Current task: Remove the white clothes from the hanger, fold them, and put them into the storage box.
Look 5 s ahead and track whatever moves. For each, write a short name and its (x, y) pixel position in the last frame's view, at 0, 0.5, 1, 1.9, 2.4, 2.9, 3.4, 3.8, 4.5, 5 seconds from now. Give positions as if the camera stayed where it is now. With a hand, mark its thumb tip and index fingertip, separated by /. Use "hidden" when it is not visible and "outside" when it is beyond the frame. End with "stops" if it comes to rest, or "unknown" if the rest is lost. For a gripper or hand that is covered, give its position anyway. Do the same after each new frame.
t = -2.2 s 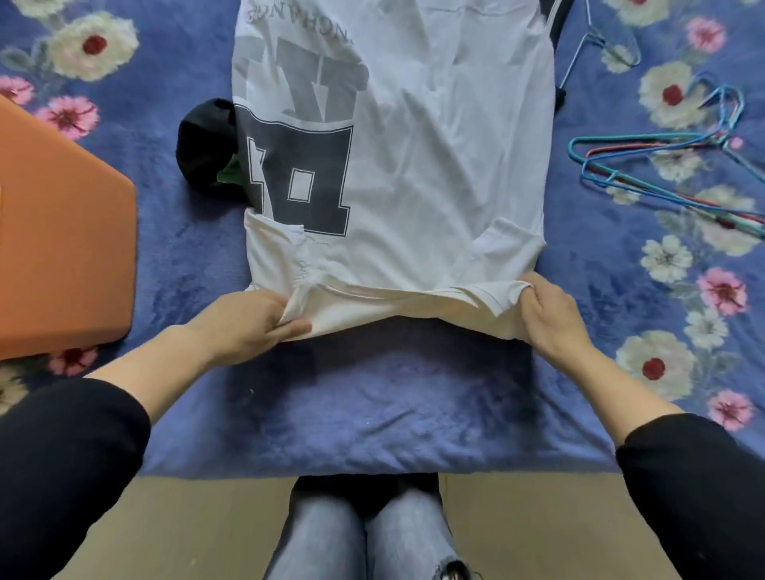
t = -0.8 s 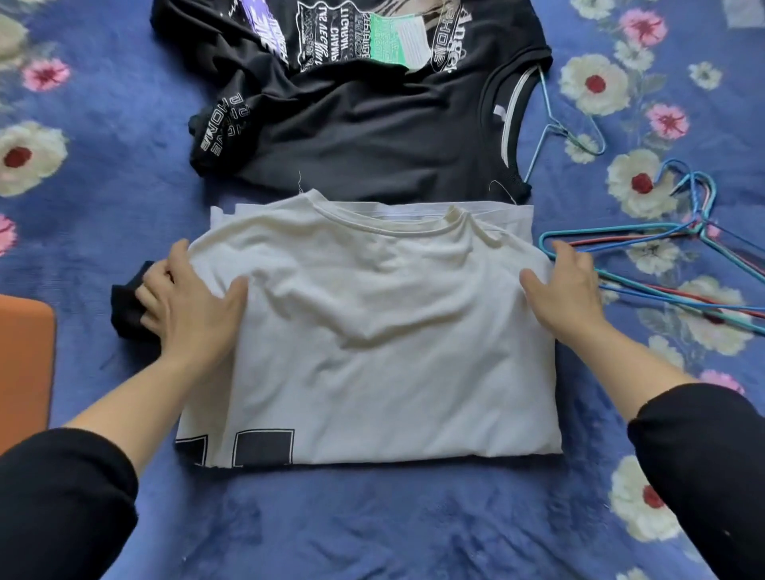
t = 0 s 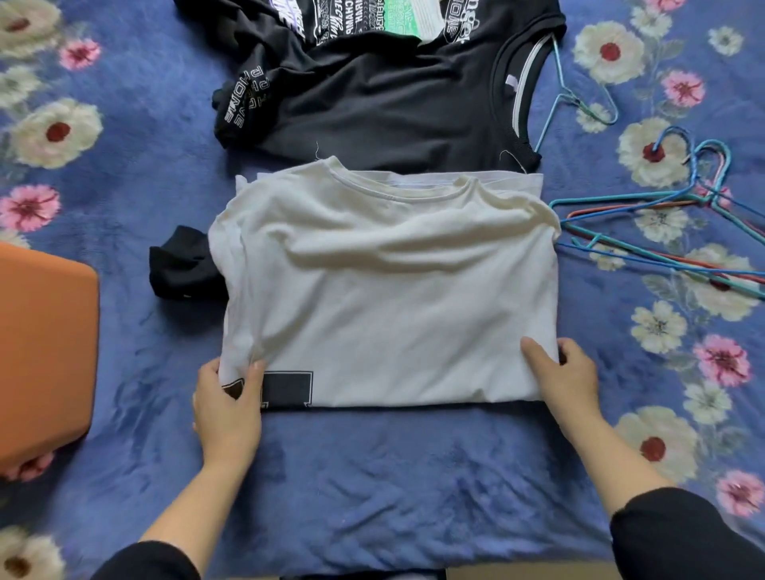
white printed T-shirt: (388, 293) (395, 346) (412, 407) (321, 396) (313, 405) (317, 402) (314, 403) (315, 400) (309, 412) (301, 346)
left hand: (259, 360)/(234, 361) (230, 432)/(244, 399) (248, 459)/(222, 414) (256, 386)/(286, 389) (249, 439)/(242, 423) (266, 337)/(238, 319) (227, 336)/(209, 333) (240, 481)/(239, 483) (246, 517)/(252, 507) (187, 328)/(197, 333)
right hand: (522, 340)/(537, 353) (578, 425)/(580, 401) (549, 458)/(555, 454) (303, 487)/(301, 444) (383, 455)/(381, 462) (385, 481)/(408, 483) (385, 479)/(405, 480) (388, 438)/(406, 451) (386, 525)/(383, 503) (406, 313)/(394, 314)

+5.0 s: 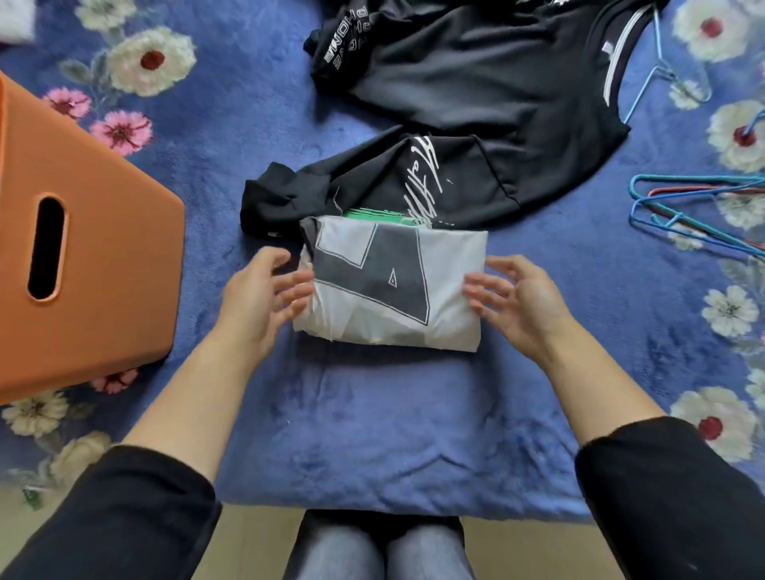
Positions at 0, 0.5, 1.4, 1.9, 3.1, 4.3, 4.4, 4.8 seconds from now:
white printed T-shirt: (392, 285) (403, 287) (404, 308) (399, 306) (163, 397) outside outside outside
left hand: (288, 255)/(297, 260) (316, 271)/(321, 284) (330, 258)/(328, 277) (309, 250)/(302, 258) outside outside outside outside
right hand: (494, 264)/(482, 264) (485, 262)/(488, 284) (486, 288)/(487, 309) (486, 286)/(491, 306) (215, 308)/(185, 201) outside outside outside

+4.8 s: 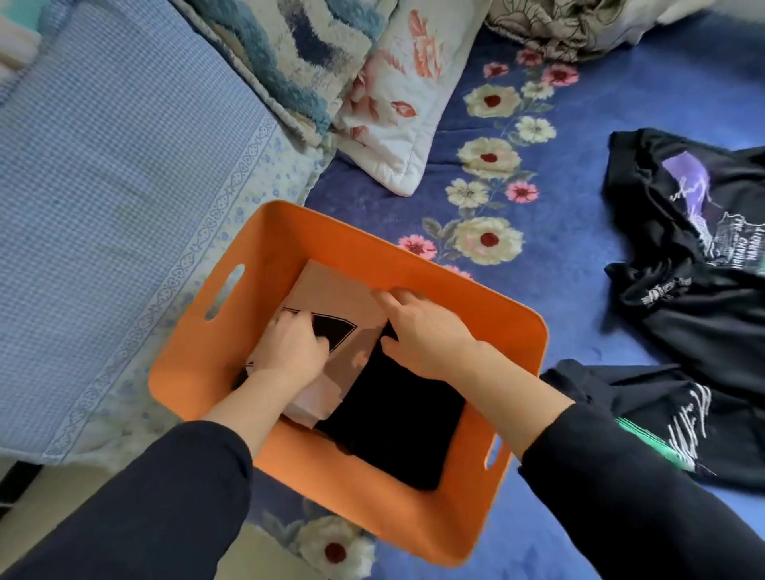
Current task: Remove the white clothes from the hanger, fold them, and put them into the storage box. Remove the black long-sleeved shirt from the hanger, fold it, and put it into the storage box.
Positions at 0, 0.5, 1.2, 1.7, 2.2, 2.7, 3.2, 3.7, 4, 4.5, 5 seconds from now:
white printed T-shirt: (329, 335) (417, 390) stops
black long-sleeved printed shirt: (699, 287) outside outside outside outside outside outside outside outside outside outside
left hand: (320, 335)/(310, 324) (707, 427)/(707, 402) outside outside/(764, 507) outside outside outside unknown
right hand: (380, 329)/(370, 282) outside outside outside outside outside outside unknown

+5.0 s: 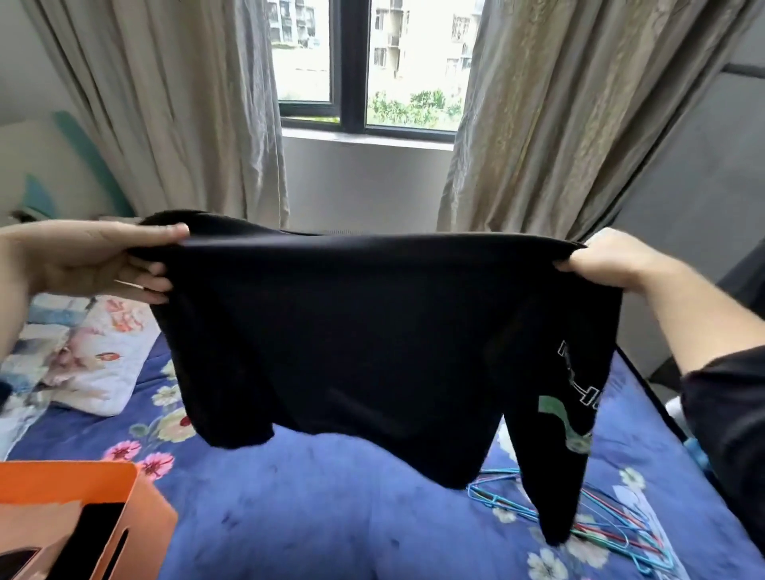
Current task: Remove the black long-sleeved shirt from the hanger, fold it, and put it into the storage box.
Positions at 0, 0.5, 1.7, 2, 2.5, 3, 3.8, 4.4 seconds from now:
black long-sleeved printed shirt: (377, 335) (365, 316) (358, 501) (366, 504) (374, 504) (391, 504) (362, 509) (356, 509)
left hand: (183, 249)/(181, 265) (233, 225)/(231, 220) outside/(343, 573) outside outside/(485, 543) outside/(503, 553) (405, 572)/(413, 572) (329, 442)/(330, 434)
right hand: (561, 269)/(579, 278) (548, 262)/(535, 250) outside (538, 535)/(533, 528) (511, 471)/(505, 468) (578, 479)/(565, 477) (426, 540)/(427, 524) outside/(427, 531)

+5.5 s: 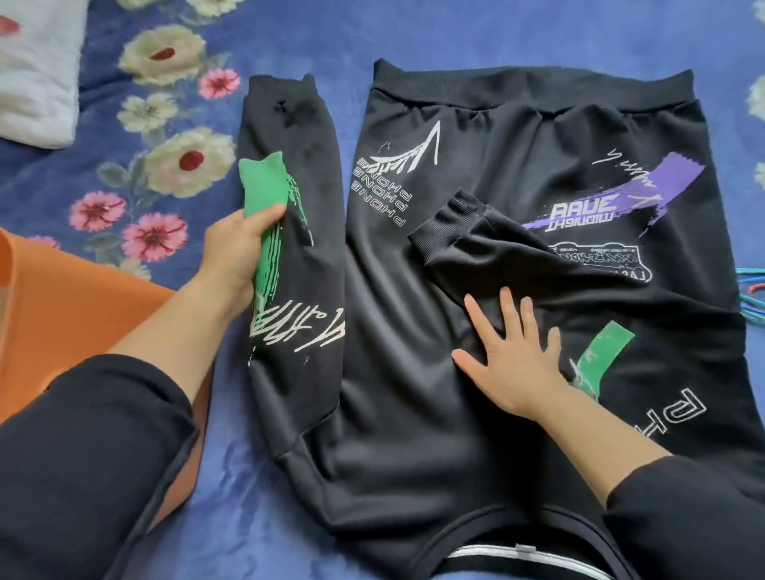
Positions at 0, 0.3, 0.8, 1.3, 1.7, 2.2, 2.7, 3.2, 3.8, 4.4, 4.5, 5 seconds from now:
black long-sleeved printed shirt: (526, 311) (530, 313) (535, 315) (528, 307) (537, 308) (537, 320) (539, 325) (537, 342) (553, 440) (555, 340) (553, 317) (527, 272)
left hand: (285, 211)/(288, 210) (416, 173)/(390, 170) (403, 407)/(419, 338) (325, 457)/(356, 355) (404, 450)/(447, 371) (382, 443)/(370, 386) (376, 483)/(346, 447) (382, 500)/(379, 478) outside/(317, 572) (375, 246)/(374, 259) (387, 188)/(382, 205) (393, 288)/(341, 251)
right hand: (455, 347)/(470, 292) (468, 345)/(469, 297) (490, 273)/(538, 203) (598, 184)/(592, 182) (650, 204)/(653, 181) (604, 342)/(612, 295) (718, 502)/(720, 520) (746, 500)/(721, 490) outside outside outside (697, 305)/(724, 280)

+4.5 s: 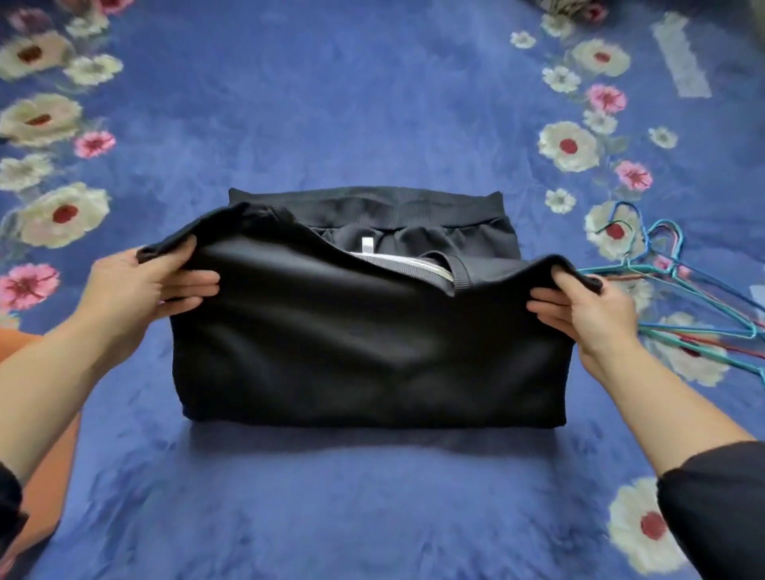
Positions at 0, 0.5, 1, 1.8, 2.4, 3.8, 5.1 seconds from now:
black long-sleeved printed shirt: (373, 323) (375, 286) (368, 304) (364, 434) (256, 458) (262, 443) (267, 443)
left hand: (193, 233)/(200, 245) (255, 311)/(208, 283) (215, 318)/(203, 352) (381, 525)/(381, 477) (146, 460)/(213, 453) (152, 488)/(146, 491) (208, 442)/(218, 401)
right hand: (553, 268)/(554, 276) (497, 303)/(517, 282) (510, 352)/(514, 346) (514, 487)/(513, 488) (179, 537)/(193, 448) outside/(307, 557) (322, 426)/(316, 385)

